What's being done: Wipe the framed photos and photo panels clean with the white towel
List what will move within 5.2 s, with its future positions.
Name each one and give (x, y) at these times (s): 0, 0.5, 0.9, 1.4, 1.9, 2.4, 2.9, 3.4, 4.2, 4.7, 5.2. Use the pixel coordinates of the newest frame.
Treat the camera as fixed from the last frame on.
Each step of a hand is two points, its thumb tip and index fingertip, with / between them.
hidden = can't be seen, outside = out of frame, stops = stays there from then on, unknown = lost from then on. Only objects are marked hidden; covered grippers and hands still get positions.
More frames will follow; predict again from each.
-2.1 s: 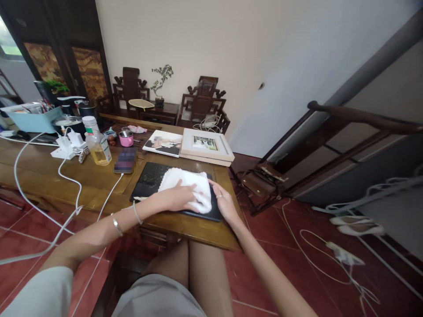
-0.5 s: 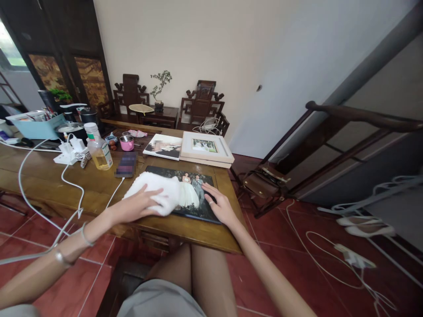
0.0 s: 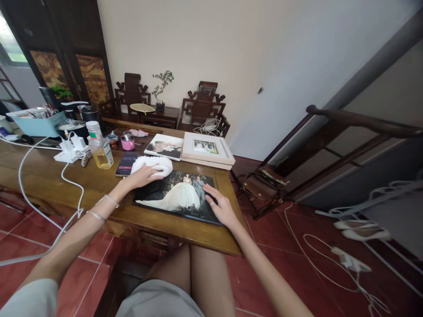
white towel: (153, 166) (162, 204) (164, 169) (175, 195) (180, 193) (176, 174) (196, 173) (194, 203) (157, 176) (153, 176) (150, 194)
left hand: (162, 179)/(163, 179) (168, 227)/(176, 229) (178, 183)/(180, 180) (185, 218)/(189, 217) (194, 216)/(197, 214) (190, 189)/(191, 188) (208, 181)/(203, 184) (203, 227)/(208, 230) (166, 191)/(169, 190) (158, 195)/(163, 195) (156, 213)/(162, 214)
right hand: (205, 195)/(200, 188) (206, 195)/(200, 188) (206, 196)/(200, 188) (206, 195)/(200, 187) (206, 196)/(200, 187) (206, 194)/(200, 187) (206, 195)/(200, 187) (218, 186)/(210, 182) (204, 196)/(200, 188) stops

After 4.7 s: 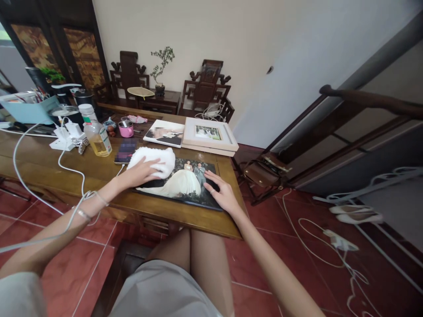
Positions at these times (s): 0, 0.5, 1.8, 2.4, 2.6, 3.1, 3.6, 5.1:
white towel: (152, 163) (150, 181) (154, 163) (154, 193) (158, 172) (161, 179) (165, 164) (166, 168)
left hand: (158, 182)/(163, 182) (157, 200)/(163, 200) (162, 180)/(167, 179) (157, 213)/(164, 216) (165, 190)/(170, 190) (170, 200)/(174, 199) (177, 182)/(181, 180) (175, 188)/(180, 185)

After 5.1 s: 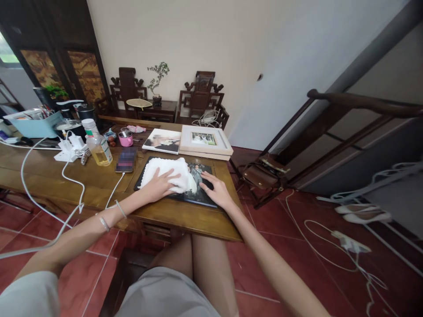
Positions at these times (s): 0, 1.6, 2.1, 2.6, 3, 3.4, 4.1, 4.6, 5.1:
white towel: (165, 174) (191, 196) (198, 164) (151, 157) (151, 175) (154, 164) (150, 184) (156, 160) (162, 167)
left hand: (174, 194)/(179, 191) (201, 217)/(202, 215) (209, 170)/(209, 170) (162, 166)/(163, 164) (160, 192)/(164, 192) (159, 176)/(163, 176) (155, 202)/(160, 201) (167, 173)/(169, 171) (172, 181)/(175, 181)
right hand: (201, 184)/(198, 176) (213, 171)/(202, 168) (202, 178)/(199, 172) stops

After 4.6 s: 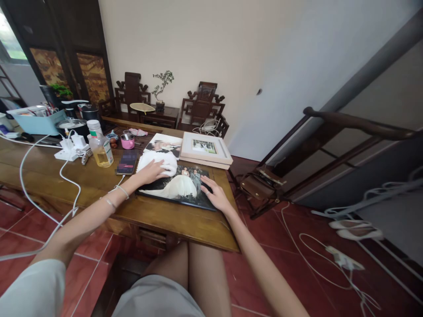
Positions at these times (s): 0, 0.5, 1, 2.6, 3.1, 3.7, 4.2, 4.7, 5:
white towel: (157, 164) (163, 172) (172, 195) (183, 185) (189, 166) (149, 174) (157, 170) (147, 186) (153, 187)
left hand: (167, 178)/(169, 175) (172, 186)/(175, 186) (184, 216)/(186, 212) (194, 202)/(196, 198) (204, 174)/(200, 172) (157, 189)/(158, 191) (165, 182)/(167, 182) (153, 205)/(158, 204) (161, 204)/(166, 203)

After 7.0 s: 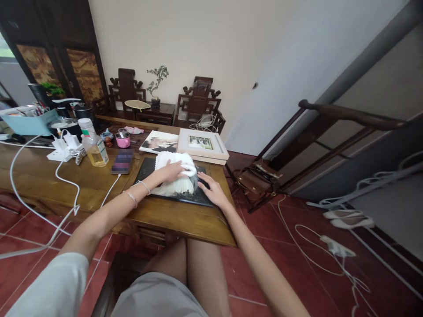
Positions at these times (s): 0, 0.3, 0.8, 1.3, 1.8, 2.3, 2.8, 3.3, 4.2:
white towel: (176, 185) (178, 188) (184, 181) (173, 184) (193, 166) (162, 166) (178, 174) (178, 176) (173, 171)
right hand: (198, 182)/(194, 175) (198, 182)/(194, 175) (206, 175)/(201, 170) (197, 183)/(194, 176) stops

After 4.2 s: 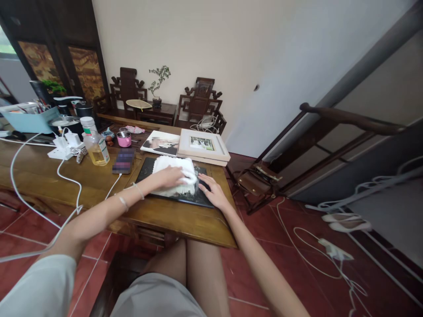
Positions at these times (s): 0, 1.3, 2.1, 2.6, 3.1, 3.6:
white towel: (174, 172) (171, 189) (161, 174) (159, 168) (147, 186) (149, 162)
left hand: (185, 184)/(188, 182) (179, 210)/(182, 206) (170, 192)/(173, 191) (168, 183)/(171, 182) (158, 203)/(161, 201) (158, 177)/(160, 177)

